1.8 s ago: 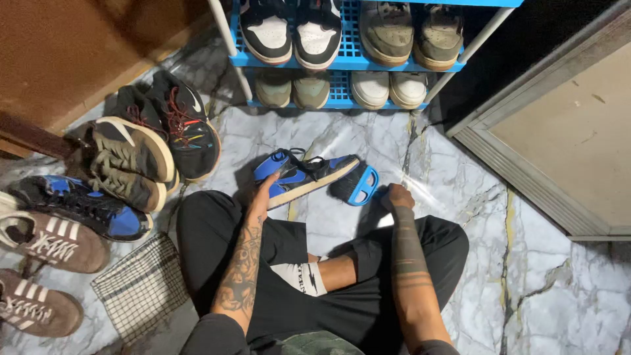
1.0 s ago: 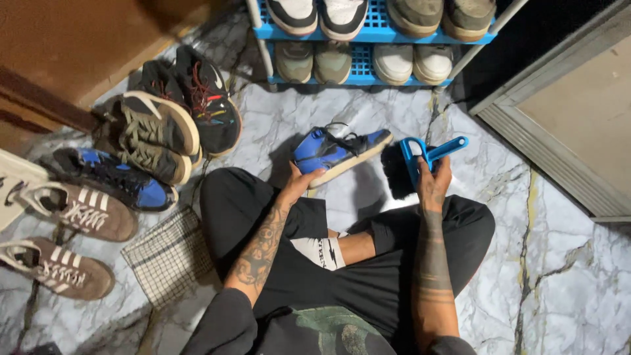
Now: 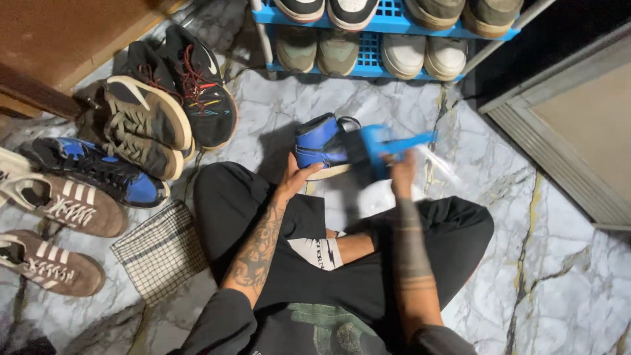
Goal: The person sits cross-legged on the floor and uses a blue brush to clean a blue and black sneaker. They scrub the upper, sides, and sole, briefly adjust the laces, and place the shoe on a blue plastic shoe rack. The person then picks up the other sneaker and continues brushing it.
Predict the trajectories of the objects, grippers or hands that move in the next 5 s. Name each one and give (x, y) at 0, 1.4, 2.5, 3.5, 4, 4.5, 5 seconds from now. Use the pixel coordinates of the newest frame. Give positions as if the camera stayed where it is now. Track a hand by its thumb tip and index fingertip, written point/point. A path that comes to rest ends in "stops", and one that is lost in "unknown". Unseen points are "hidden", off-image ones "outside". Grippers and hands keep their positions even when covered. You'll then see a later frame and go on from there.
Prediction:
blue and black high-top sneaker: (337, 150) (341, 143) (356, 148) (340, 152) (348, 142) (345, 158) (355, 160)
blue hand brush with black bristles: (379, 151) (382, 152) (353, 163) (388, 153) (313, 147) (384, 145) (442, 138)
left hand: (326, 166)/(307, 147) (336, 160)/(320, 143) (330, 177)/(318, 165) (323, 163)/(311, 158) (321, 169)/(318, 158) (330, 176)/(320, 167) (336, 174)/(318, 165)
right hand: (385, 156)/(403, 148) (391, 156)/(405, 143) (362, 170)/(368, 153) (396, 160)/(412, 155) (316, 165)/(320, 146) (397, 165)/(402, 152) (441, 160)/(441, 148)

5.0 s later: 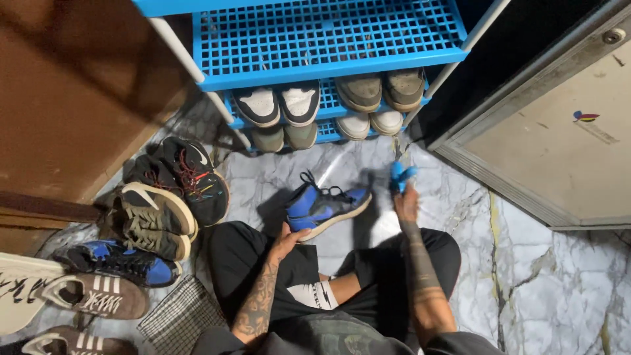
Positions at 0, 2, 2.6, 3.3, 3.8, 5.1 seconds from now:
blue and black high-top sneaker: (327, 210) (308, 211) (324, 204) (329, 202) (318, 208) (335, 228)
blue hand brush with black bristles: (398, 177) (355, 195) (305, 206) (304, 205) (326, 215) (417, 197)
left hand: (312, 227)/(298, 219) (299, 227)/(287, 223) (296, 235)/(292, 230) (295, 235)/(288, 227) (303, 228)/(285, 217) (296, 241)/(307, 222)
right hand: (401, 195)/(400, 185) (357, 209)/(361, 201) (318, 223)/(319, 211) (320, 228)/(318, 214) (342, 227)/(340, 223) (410, 203)/(413, 204)

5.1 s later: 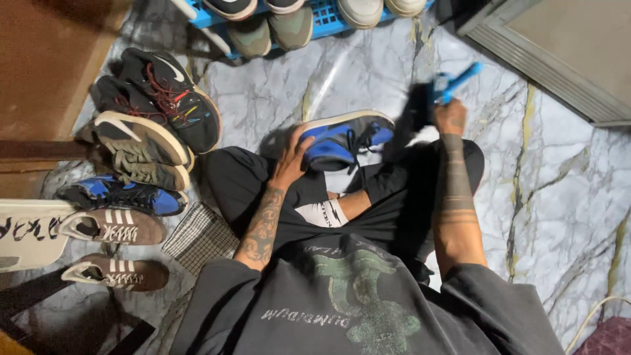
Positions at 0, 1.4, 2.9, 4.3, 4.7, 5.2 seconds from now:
blue and black high-top sneaker: (347, 138) (339, 122) (334, 127) (332, 141) stops
blue hand brush with black bristles: (442, 91) (405, 93) (405, 89) (444, 93) (423, 92) (423, 92)
left hand: (305, 156)/(314, 134) (303, 144)/(298, 123) (311, 142)/(294, 124) (302, 154)/(295, 129) stops
right hand: (433, 100)/(436, 100) (409, 111)/(410, 111) (405, 114)/(407, 115) (435, 103)/(452, 100) (372, 145)/(357, 115) (380, 150)/(384, 148)

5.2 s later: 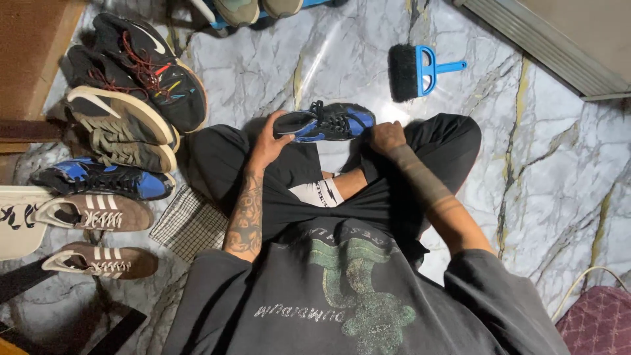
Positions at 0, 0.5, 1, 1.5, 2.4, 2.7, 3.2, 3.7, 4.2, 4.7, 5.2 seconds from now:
blue and black high-top sneaker: (326, 123) (327, 121) (339, 105) (345, 98) (321, 94) (323, 95) (324, 100) (327, 102) (307, 99) (313, 113) (313, 113)
blue hand brush with black bristles: (420, 71) (420, 71) (420, 71) (420, 71) (420, 71) (420, 71) (420, 71) (420, 71) (420, 71) (459, 23) (422, 63)
left hand: (295, 134)/(287, 109) (295, 133)/(287, 109) (317, 140)/(302, 119) (305, 131)/(308, 122) (313, 147)/(308, 134) (311, 144)/(306, 127) (311, 148)/(304, 124) (334, 152)/(305, 129) (277, 111)/(260, 100) (267, 109)/(266, 106) (266, 101)/(255, 107)
right hand: (375, 133)/(379, 131) (372, 131)/(379, 131) (366, 75)/(371, 79) (310, 147)/(309, 134) (320, 161)/(314, 155) (327, 159)/(322, 152) (329, 164)/(328, 160) (332, 153)/(331, 149) (401, 102)/(400, 104) (451, 34)/(486, 40) (451, 39)/(449, 51)

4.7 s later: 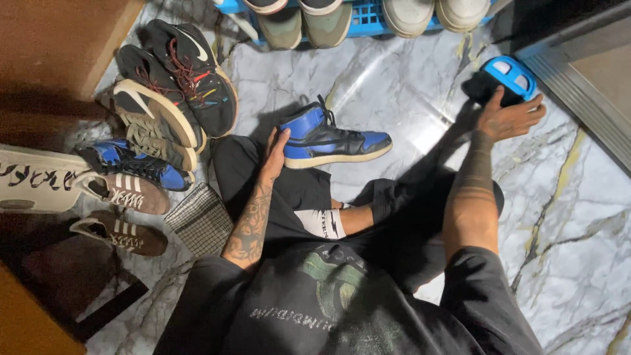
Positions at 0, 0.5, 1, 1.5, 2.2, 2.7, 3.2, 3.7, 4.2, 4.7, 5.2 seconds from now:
blue and black high-top sneaker: (331, 141) (333, 139) (336, 153) (337, 159) (334, 157) (337, 160) (339, 164) (342, 165) (330, 148) (333, 151) (333, 140)
blue hand brush with black bristles: (505, 81) (454, 115) (447, 132) (452, 151) (367, 151) (368, 145) (360, 155) (374, 150) (362, 145) (358, 150) (351, 132)
left hand: (285, 130)/(287, 125) (286, 122)/(278, 123) (311, 159)/(288, 134) (311, 167)/(300, 136) (311, 162)/(302, 133) (306, 163)/(306, 140) (296, 163)/(314, 159) (308, 166)/(312, 150) (312, 149)/(297, 123) (314, 148)/(297, 123) (308, 143)/(296, 120)
right hand: (499, 84)/(537, 98) (496, 90)/(492, 101) (459, 122)/(464, 129) (458, 145)/(489, 142) (385, 147)/(402, 131) (384, 138)/(391, 134) (380, 147)/(400, 138) (390, 150)/(400, 143) (379, 151)/(388, 139) (376, 145)/(393, 137) (386, 142)/(384, 129)

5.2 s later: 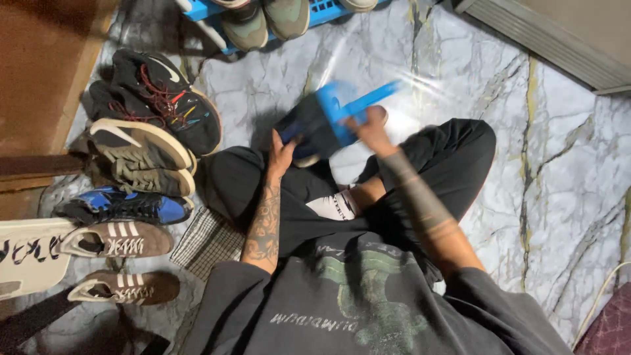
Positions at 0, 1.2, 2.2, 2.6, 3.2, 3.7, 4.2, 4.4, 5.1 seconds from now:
blue and black high-top sneaker: (320, 128) (343, 116) (380, 104) (348, 117) (359, 107) (355, 119) (335, 127) (336, 130) (338, 118)
blue hand brush with black bristles: (335, 114) (434, 80) (413, 77) stops
left hand: (298, 136)/(280, 119) (312, 139)/(300, 121) (330, 78)/(333, 81) (305, 114)/(312, 125) (309, 109)/(318, 114) (365, 89)/(366, 81) (305, 108)/(298, 102) (313, 133)/(307, 140) (293, 123)/(298, 133)
right hand: (369, 115)/(363, 106) (426, 94)/(449, 84) (394, 99)/(409, 80) (369, 114)/(369, 112) (365, 98)/(374, 109) (359, 103)/(362, 107) (351, 141)/(365, 144) (345, 130)/(347, 127) (371, 88)/(368, 92)

